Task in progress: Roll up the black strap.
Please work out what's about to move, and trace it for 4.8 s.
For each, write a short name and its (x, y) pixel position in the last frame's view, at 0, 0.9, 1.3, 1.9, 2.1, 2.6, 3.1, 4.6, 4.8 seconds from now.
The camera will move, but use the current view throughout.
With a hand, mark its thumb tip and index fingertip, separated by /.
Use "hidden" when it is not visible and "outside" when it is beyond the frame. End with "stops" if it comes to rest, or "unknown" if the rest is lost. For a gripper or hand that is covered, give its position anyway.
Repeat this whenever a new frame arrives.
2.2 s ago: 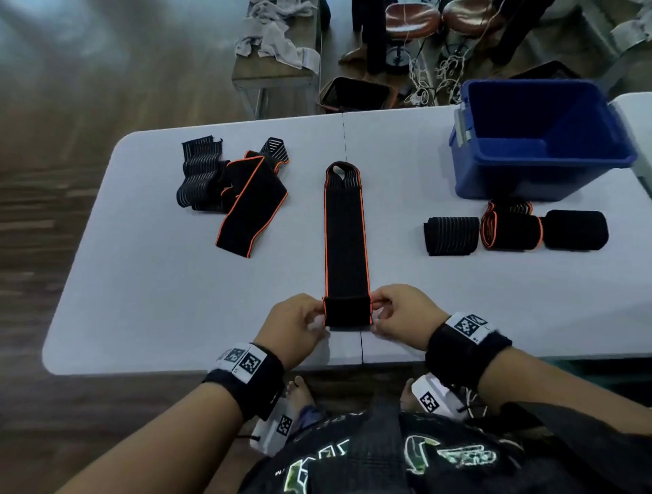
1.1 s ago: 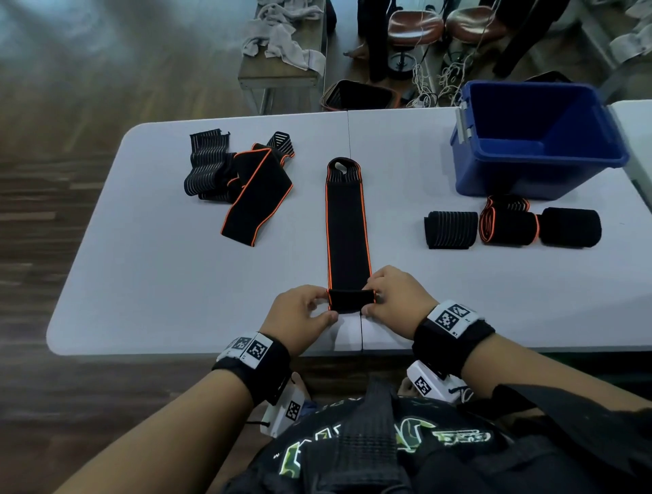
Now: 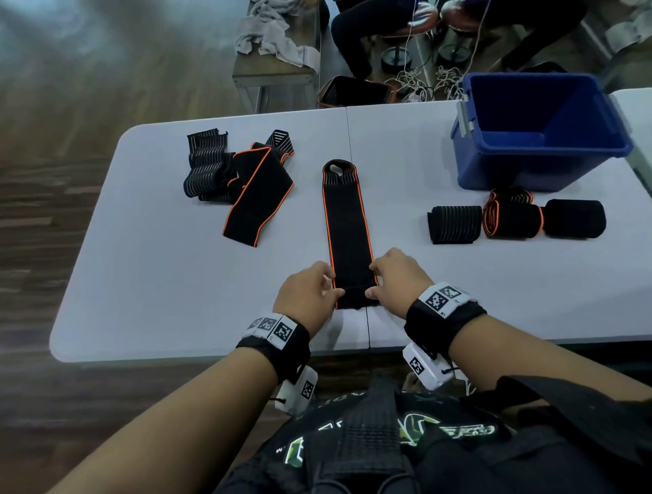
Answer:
black strap with orange edges: (348, 236) (348, 235) (348, 228) (352, 241) (352, 244) (353, 244) (352, 240) (360, 254) (361, 251)
left hand: (341, 287)/(333, 282) (348, 304)/(344, 282) (341, 278)/(340, 268) (338, 267)/(334, 289) (341, 268)/(334, 290) (344, 268)/(339, 262) (340, 285)/(340, 259) (348, 283)/(348, 252) (346, 266)/(341, 246)
right hand: (365, 290)/(370, 266) (374, 301)/(368, 286) (371, 273)/(365, 266) (370, 263)/(378, 282) (371, 263)/(378, 283) (370, 266)/(376, 262) (361, 289)/(369, 264) (375, 285)/(377, 254) (377, 263)/(381, 265)

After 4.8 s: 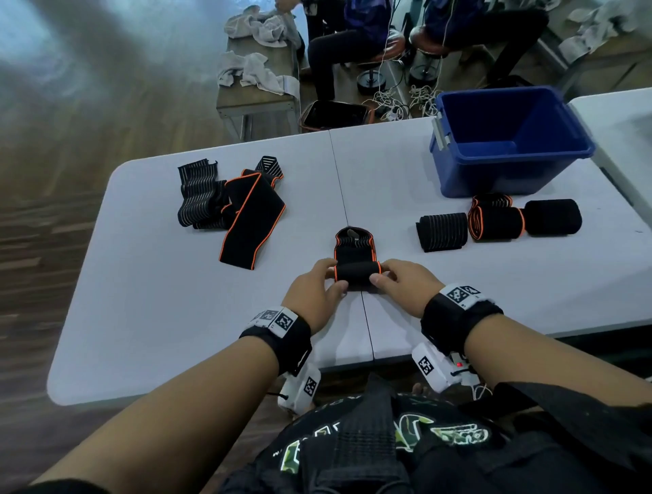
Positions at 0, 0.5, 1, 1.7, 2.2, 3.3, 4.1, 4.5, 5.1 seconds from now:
black strap with orange edges: (357, 265) (358, 286) (412, 286) (554, 285) (580, 267) stops
black strap with orange edges: (253, 220) (253, 220) (253, 220) (253, 220) (253, 220) (255, 223) (311, 260) (330, 259) (335, 269)
black strap with orange edges: (265, 175) (265, 175) (265, 175) (265, 175) (265, 175) (265, 175) (265, 175) (257, 194) (274, 215)
left hand: (343, 281)/(336, 262) (337, 276)/(334, 270) (397, 288)/(387, 285) (437, 231)/(437, 210) (431, 227)/(429, 216) (253, 274)/(242, 251) (264, 222)/(265, 244) (237, 225)/(243, 210) (255, 187)/(260, 193)
right hand: (373, 276)/(377, 277) (373, 273)/(384, 290) (407, 293)/(429, 274) (539, 298)/(581, 287) (565, 280)/(609, 272) (335, 239)/(347, 223) (293, 233)/(303, 242) (326, 225)/(336, 233) (349, 250)/(357, 260)

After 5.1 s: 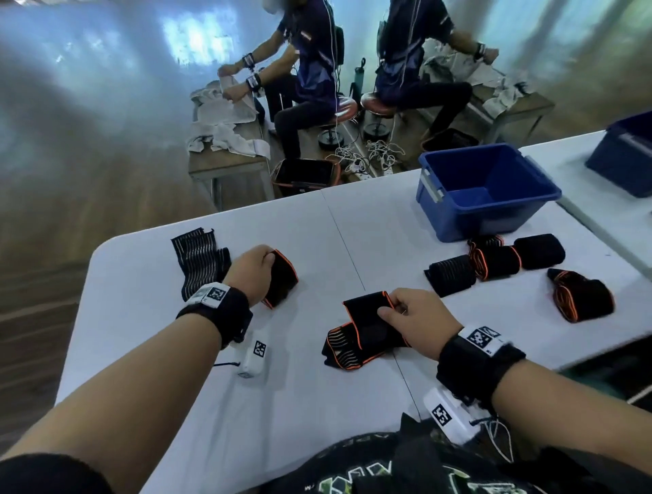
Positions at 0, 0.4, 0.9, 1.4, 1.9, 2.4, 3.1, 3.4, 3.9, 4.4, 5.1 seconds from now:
black strap with orange edges: (365, 328) (359, 331) (369, 333) (379, 320) (391, 311) (409, 299) (406, 299) (422, 289) (419, 260) (417, 266) (386, 169)
black strap with orange edges: (280, 277) (292, 323) (304, 330) (284, 312) (320, 308) (331, 297) (342, 295) (351, 288) (362, 263) (364, 271) (348, 185)
left hand: (269, 254)/(272, 259) (268, 297)/(268, 289) (321, 341)/(300, 323) (286, 275)/(285, 268) (333, 240)/(339, 264) (338, 237)/(333, 207) (344, 216)/(347, 196) (346, 209)/(352, 188) (377, 207)/(360, 190) (378, 221)/(373, 208) (345, 163)/(316, 121)
right hand: (381, 308)/(391, 317) (373, 311)/(379, 319) (378, 313)/(387, 319) (372, 288)/(374, 294) (352, 255)/(359, 264) (361, 232)/(373, 237) (365, 249)/(381, 231) (373, 239)/(375, 219) (415, 198)/(400, 202) (408, 212)/(402, 178) (396, 153)/(399, 106)

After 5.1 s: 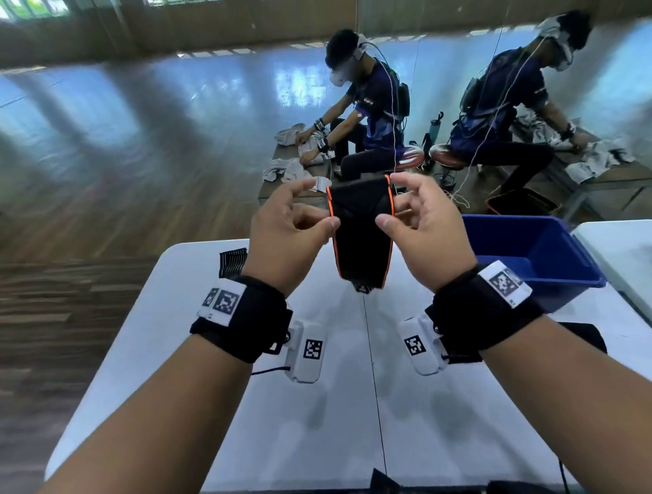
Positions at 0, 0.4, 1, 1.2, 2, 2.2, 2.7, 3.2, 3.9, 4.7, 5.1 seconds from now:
black strap with orange edges: (362, 232) (351, 330) (354, 347) (353, 347) (352, 341) (352, 341) (352, 340) (352, 339) (364, 347) (362, 353) (359, 351)
black strap with orange edges: (362, 235) (351, 330) (354, 347) (353, 347) (352, 341) (352, 341) (352, 340) (352, 339) (364, 347) (362, 353) (359, 351)
left hand: (334, 221)/(316, 185) (348, 390)/(349, 362) (342, 422)/(346, 394) (338, 420)/(346, 397) (344, 395)/(340, 423) (345, 395)/(338, 424) (346, 392)/(348, 390) (346, 415)/(346, 388) (343, 385)/(342, 403) (353, 388)/(351, 386) (339, 409)/(348, 384)
right hand: (381, 218)/(389, 180) (383, 390)/(383, 376) (388, 434)/(381, 397) (388, 433)/(380, 395) (379, 391)/(399, 412) (377, 391)/(396, 412) (379, 392)/(370, 376) (377, 416)/(368, 383) (383, 395)/(382, 398) (389, 398)/(384, 383) (389, 414)/(379, 372)

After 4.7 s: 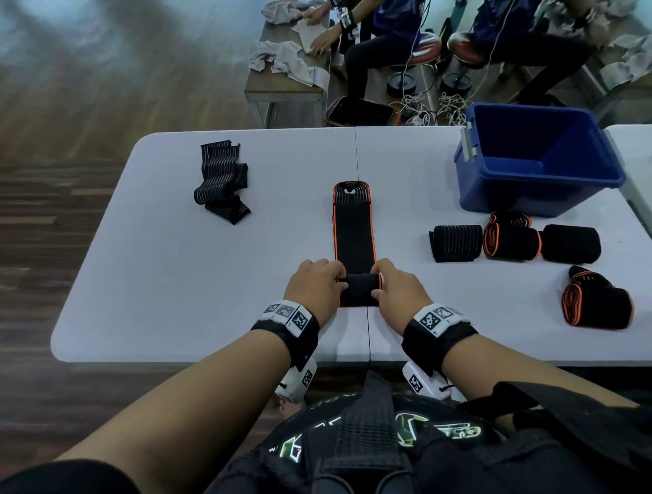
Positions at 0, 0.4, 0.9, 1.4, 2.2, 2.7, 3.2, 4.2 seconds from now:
left hand: (344, 280)/(342, 279) (329, 299)/(338, 277) (339, 281)/(339, 277) (341, 265)/(330, 286) (342, 259)/(328, 253) (336, 277)/(339, 249) (341, 250)/(338, 259) (336, 246)/(324, 241)
right hand: (378, 289)/(374, 276) (377, 304)/(370, 267) (364, 283)/(367, 277) (369, 270)/(382, 287) (365, 265)/(372, 247) (362, 279)/(369, 246) (371, 255)/(368, 259) (368, 250)/(381, 252)

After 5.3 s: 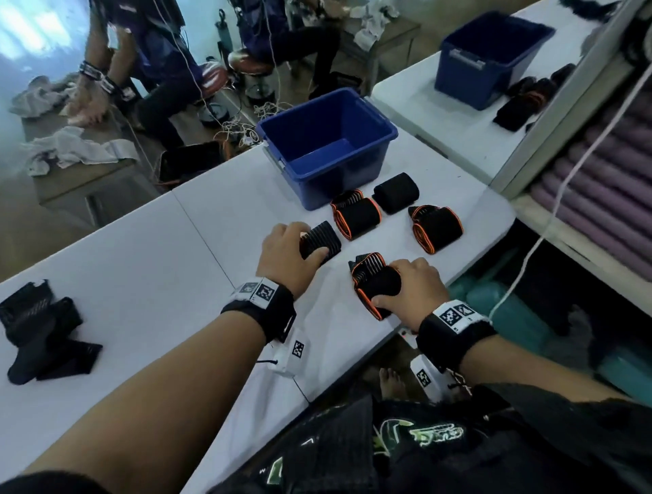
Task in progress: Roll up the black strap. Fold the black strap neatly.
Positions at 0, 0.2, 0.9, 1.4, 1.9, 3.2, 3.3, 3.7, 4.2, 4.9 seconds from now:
black strap with orange edges: (375, 284) (388, 271) (394, 260) (401, 252) stops
black strap with orange edges: (375, 284) (388, 271) (394, 260) (401, 252) stops
black strap with grey stripes: (49, 354) (49, 354) (49, 354) (52, 349) (58, 363) (87, 404) (105, 398) (114, 398) (138, 384) (140, 394)
black strap with grey stripes: (34, 309) (34, 309) (34, 309) (34, 309) (34, 309) (34, 309) (34, 309) (34, 309) (54, 328) (112, 364)
left hand: (323, 249)/(309, 235) (323, 251)/(317, 227) (298, 249)/(287, 240) (119, 340)/(111, 336) (104, 386)/(101, 379) (42, 389)/(37, 416) (58, 392)/(62, 415) (68, 375)/(78, 378) (52, 361)/(57, 343) (43, 390)/(34, 389)
right hand: (372, 299)/(390, 268) (387, 283)/(407, 260) (392, 247)/(411, 227) (268, 300)/(282, 277) (207, 338)/(216, 323) (116, 404)/(122, 363) (98, 394)/(107, 342) (119, 359)/(107, 359) (162, 340)/(145, 345) (157, 346)/(141, 356)

